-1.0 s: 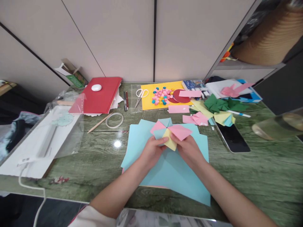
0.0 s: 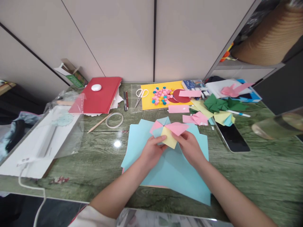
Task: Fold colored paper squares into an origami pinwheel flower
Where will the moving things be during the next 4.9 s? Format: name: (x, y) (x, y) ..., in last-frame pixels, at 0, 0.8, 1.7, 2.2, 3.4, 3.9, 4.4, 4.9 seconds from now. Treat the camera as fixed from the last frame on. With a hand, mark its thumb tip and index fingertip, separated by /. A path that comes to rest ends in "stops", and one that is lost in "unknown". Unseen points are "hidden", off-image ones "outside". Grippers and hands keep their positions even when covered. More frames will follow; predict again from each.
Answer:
pink, yellow and blue origami flower: (168, 131) (166, 130) (161, 126) (161, 128) stops
left hand: (167, 136)/(167, 133) (167, 136)/(165, 131) (166, 135)/(162, 129) (167, 137)/(163, 130) (167, 137)/(165, 133) (168, 137)/(166, 133) (168, 137)/(166, 133) (165, 136)/(162, 129)
right hand: (171, 133)/(168, 131) (171, 135)/(168, 131) (172, 135)/(173, 138) (172, 136)/(170, 133) (172, 136)/(171, 136) (173, 135)/(171, 135) (173, 136)/(172, 134) (185, 132)/(186, 133)

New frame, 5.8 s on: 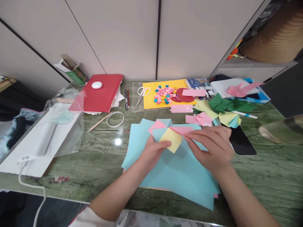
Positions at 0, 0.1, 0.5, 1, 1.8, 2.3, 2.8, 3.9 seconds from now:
pink, yellow and blue origami flower: (169, 133) (168, 132) (163, 132) (160, 132) (160, 133) (160, 133) (161, 134) (168, 128)
left hand: (172, 141)/(169, 131) (170, 138)/(168, 132) (164, 133)/(162, 134) (164, 133)/(162, 133) (164, 132)/(162, 134) (165, 133)/(161, 134) (164, 133)/(161, 134) (172, 138)/(164, 128)
right hand: (187, 136)/(188, 136) (184, 137)/(185, 137) (176, 140)/(176, 141) (174, 142)/(171, 142) (172, 142)/(168, 140) (171, 142)/(167, 142) (170, 144)/(165, 145) (175, 134)/(171, 129)

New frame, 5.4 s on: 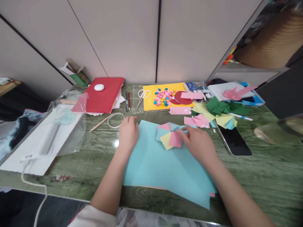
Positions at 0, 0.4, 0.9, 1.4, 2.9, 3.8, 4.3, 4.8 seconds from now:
pink, yellow and blue origami flower: (170, 136) (170, 136) (170, 136) (170, 136) (170, 136) (170, 136) (173, 127) (170, 129)
thin white tape roll: (116, 120) (117, 121) (170, 127) (166, 126) (165, 129) (131, 120) stops
small piece of white tape: hidden hidden hidden hidden hidden (184, 120) (194, 111) (194, 114)
left hand: (138, 124)/(138, 118) (124, 125)/(126, 123) (172, 142)/(177, 133) (168, 139)/(173, 128) (169, 142)/(175, 134) (153, 131)/(153, 124) (165, 133)/(161, 122) (165, 132)/(164, 127)
right hand: (178, 132)/(180, 132) (183, 130)/(185, 128) (173, 139)/(175, 123) (176, 137)/(174, 135) (174, 137)/(174, 138) (183, 134)/(184, 121) (182, 132)/(193, 111) (178, 140)/(200, 119)

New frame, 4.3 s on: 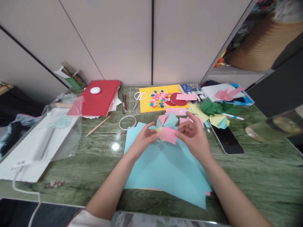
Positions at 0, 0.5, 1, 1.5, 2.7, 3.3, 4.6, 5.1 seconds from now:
pink, yellow and blue origami flower: (168, 128) (164, 130) (165, 129) (163, 131) (158, 131) (160, 131) (164, 134) (162, 134)
small piece of white tape: (187, 112) (187, 115) (187, 118) (187, 117) (184, 121) (179, 117) (176, 119) (173, 123)
left hand: (160, 135)/(156, 124) (160, 134)/(159, 128) (163, 137)/(161, 131) (161, 135)/(161, 131) (159, 135)/(152, 129) (158, 134)/(150, 122) (162, 136)/(154, 125) (162, 137)/(154, 123)
right hand: (176, 133)/(186, 113) (172, 141)/(191, 120) (172, 138)/(187, 120) (174, 137)/(187, 119) (170, 138)/(183, 123) (172, 135)/(180, 118) (169, 135)/(177, 121) (171, 134)/(172, 123)

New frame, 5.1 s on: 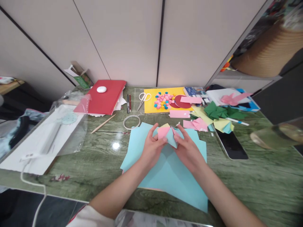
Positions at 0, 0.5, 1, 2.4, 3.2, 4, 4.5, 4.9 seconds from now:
pink, yellow and blue origami flower: (168, 134) (163, 133) (163, 133) (159, 132) (158, 129) (157, 130) stops
small piece of white tape: (178, 124) (173, 124) (176, 121) (201, 128) (163, 134) stops
left hand: (167, 138)/(158, 123) (169, 140)/(156, 126) (168, 140)/(155, 125) (162, 133)/(161, 132) (162, 134)/(162, 134) (163, 134)/(163, 134) (158, 132)/(159, 133) (158, 131)/(159, 132)
right hand: (176, 135)/(177, 124) (171, 139)/(175, 125) (170, 140)/(177, 122) (191, 137)/(198, 128) (171, 143)/(165, 135) (171, 143)/(165, 138) stops

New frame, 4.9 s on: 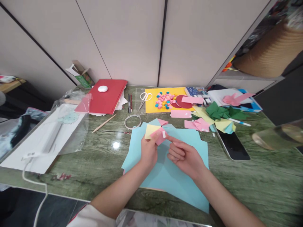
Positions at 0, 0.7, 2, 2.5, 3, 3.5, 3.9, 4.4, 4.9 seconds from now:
pink, yellow and blue origami flower: (158, 131) (159, 131) (154, 133) (159, 133) (168, 134) (171, 137) (171, 137) (169, 136) (161, 131)
small piece of white tape: (164, 134) (164, 134) hidden hidden (172, 137) (172, 138) (173, 139) (174, 141) hidden
left hand: (160, 131)/(161, 131) (161, 132)/(161, 131) (161, 134)/(158, 134) (164, 133)/(162, 132) (173, 141)/(164, 133) (174, 143)/(168, 134) (174, 144)/(168, 134) (174, 143)/(168, 133) (166, 136)/(162, 131)
right hand: (173, 144)/(167, 138) (174, 144)/(168, 136) (170, 146)/(162, 140) (170, 140)/(169, 143) (171, 139)/(173, 140) (174, 137)/(175, 139) (175, 138)/(173, 138) (176, 137)/(175, 143) (174, 141)/(174, 141)

